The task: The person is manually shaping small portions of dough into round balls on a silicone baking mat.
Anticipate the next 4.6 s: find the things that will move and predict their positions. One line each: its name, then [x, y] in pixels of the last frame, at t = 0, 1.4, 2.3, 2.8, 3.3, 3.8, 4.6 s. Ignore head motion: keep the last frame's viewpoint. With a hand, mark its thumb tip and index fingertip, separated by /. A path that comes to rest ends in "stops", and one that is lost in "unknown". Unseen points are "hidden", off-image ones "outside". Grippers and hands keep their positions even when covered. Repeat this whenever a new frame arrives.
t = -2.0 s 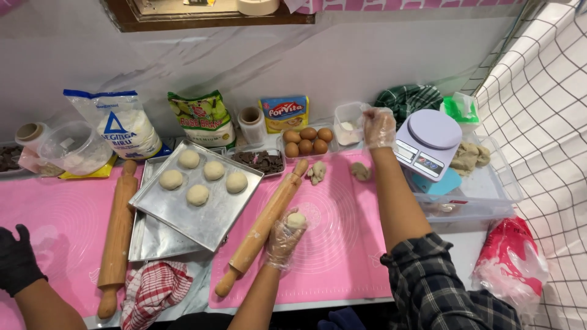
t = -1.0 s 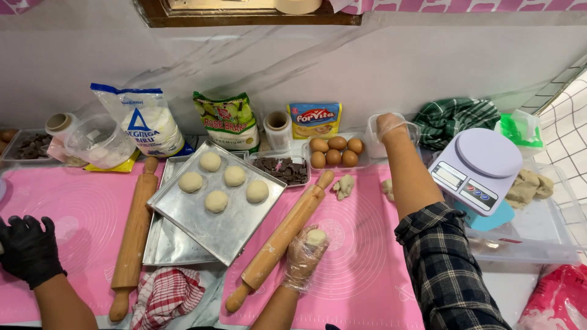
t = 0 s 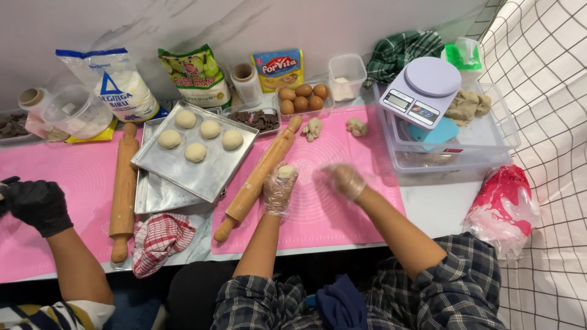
small pale dough ball: [286, 171] [288, 172] [330, 185] [326, 188] [326, 190] [329, 188] [324, 188]
left hand: [298, 174]/[284, 161] [301, 175]/[288, 162] [299, 189]/[302, 180] [321, 198]/[323, 191] [313, 192]/[319, 185] [316, 190]/[312, 171] [317, 200]/[308, 167]
right hand: [318, 183]/[317, 175] [347, 206]/[351, 177] [323, 197]/[334, 167] [321, 205]/[327, 173] [322, 207]/[330, 177] [323, 199]/[333, 179] [315, 201]/[332, 174]

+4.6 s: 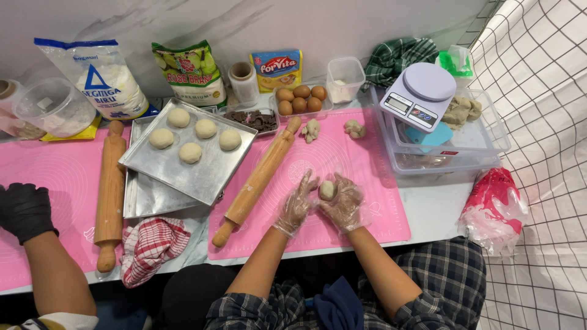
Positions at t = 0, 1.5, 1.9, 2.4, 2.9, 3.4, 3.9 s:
left hand: [322, 202]/[312, 169] [297, 188]/[297, 178] [296, 186]/[297, 177] [293, 188]/[295, 179] [291, 187]/[293, 181] [297, 189]/[297, 181] [295, 188]/[298, 184]
right hand: [317, 203]/[333, 176] [324, 191]/[323, 182] [309, 202]/[308, 190] [329, 211]/[337, 214] [331, 186]/[343, 178] [320, 193]/[329, 177] [327, 193]/[335, 183]

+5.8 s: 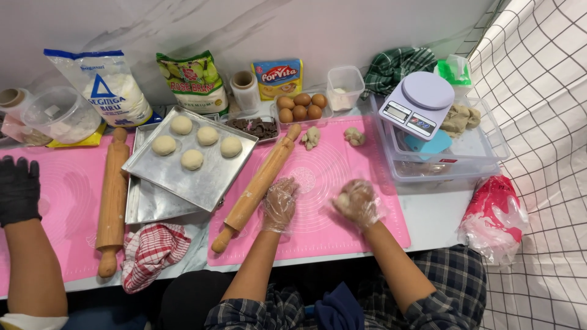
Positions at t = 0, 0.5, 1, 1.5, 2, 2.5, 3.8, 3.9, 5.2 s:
small pale dough ball: [343, 200] [342, 199] [340, 198] [339, 197] [334, 195] [332, 198] [336, 196] [335, 197] [331, 196]
left hand: [297, 195]/[297, 189] [296, 193]/[296, 186] [295, 194]/[295, 187] [296, 192]/[296, 186] [296, 194]/[297, 186] [296, 194]/[297, 186] [326, 213]/[328, 190] [327, 214]/[330, 192] [313, 199]/[315, 182]
right hand: [327, 203]/[334, 194] [327, 186]/[334, 178] [318, 211]/[322, 200] [322, 217]/[329, 198] [321, 204]/[331, 178] [325, 224]/[332, 189] [328, 221]/[341, 186] [328, 213]/[342, 183] [324, 220]/[332, 184]

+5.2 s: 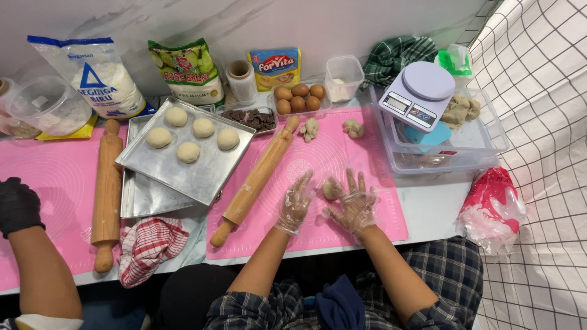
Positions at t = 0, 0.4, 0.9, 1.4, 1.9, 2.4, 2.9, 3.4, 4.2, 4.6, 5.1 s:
left hand: [313, 193]/[314, 176] [314, 194]/[315, 178] [318, 196]/[318, 175] [315, 198]/[315, 172] [318, 200]/[315, 174] [320, 199]/[315, 171] [320, 199]/[315, 171] [321, 204]/[320, 174] [322, 203]/[320, 178] [310, 191]/[301, 166] [300, 185]/[297, 168]
right hand: [324, 214]/[332, 178] [320, 197]/[326, 181] [320, 199]/[331, 178] [317, 201]/[324, 181] [323, 205]/[328, 177] [322, 202]/[328, 181] [322, 204]/[327, 182] [324, 203]/[329, 183] [322, 215]/[344, 179] [321, 207]/[341, 172] [313, 222]/[321, 184]

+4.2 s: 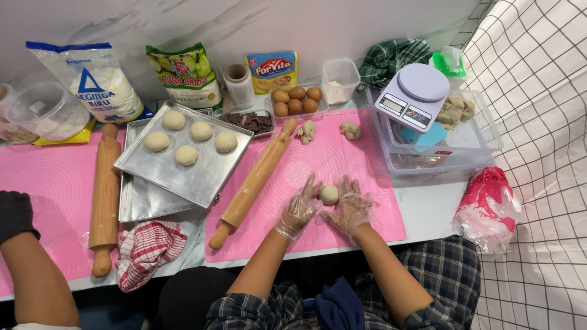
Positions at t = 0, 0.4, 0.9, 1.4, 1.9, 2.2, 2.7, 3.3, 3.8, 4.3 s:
small pale dough ball: [328, 194] [330, 194] [325, 195] [326, 196] [328, 195] hidden hidden hidden [339, 200] hidden
left hand: [320, 206]/[318, 180] [308, 194]/[299, 169] [298, 187]/[295, 171] [309, 195]/[307, 175] [315, 202]/[314, 179] [289, 191]/[296, 174] [283, 188]/[293, 182] stops
right hand: [321, 217]/[341, 181] [320, 210]/[339, 174] [312, 224]/[319, 186] [315, 214]/[323, 185] [322, 207]/[333, 183] [311, 213]/[309, 191] [320, 209]/[322, 203] [320, 201]/[321, 190] [321, 199]/[333, 197] [331, 183]/[339, 176]

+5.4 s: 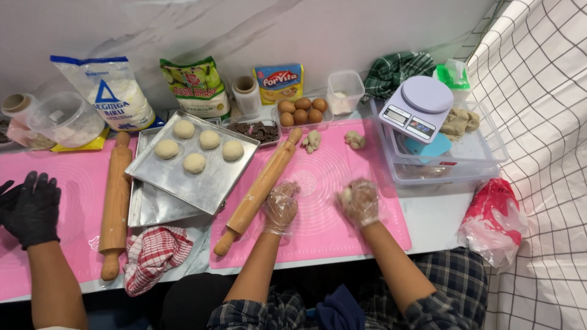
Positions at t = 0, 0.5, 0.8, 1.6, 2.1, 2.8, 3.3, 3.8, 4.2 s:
right hand: [333, 203]/[345, 200] [331, 188]/[335, 181] [335, 191]/[343, 191] [332, 198]/[336, 194] [333, 192]/[337, 185] [332, 193]/[342, 180] [324, 212]/[330, 196] [329, 208]/[336, 199] [330, 208]/[339, 192]

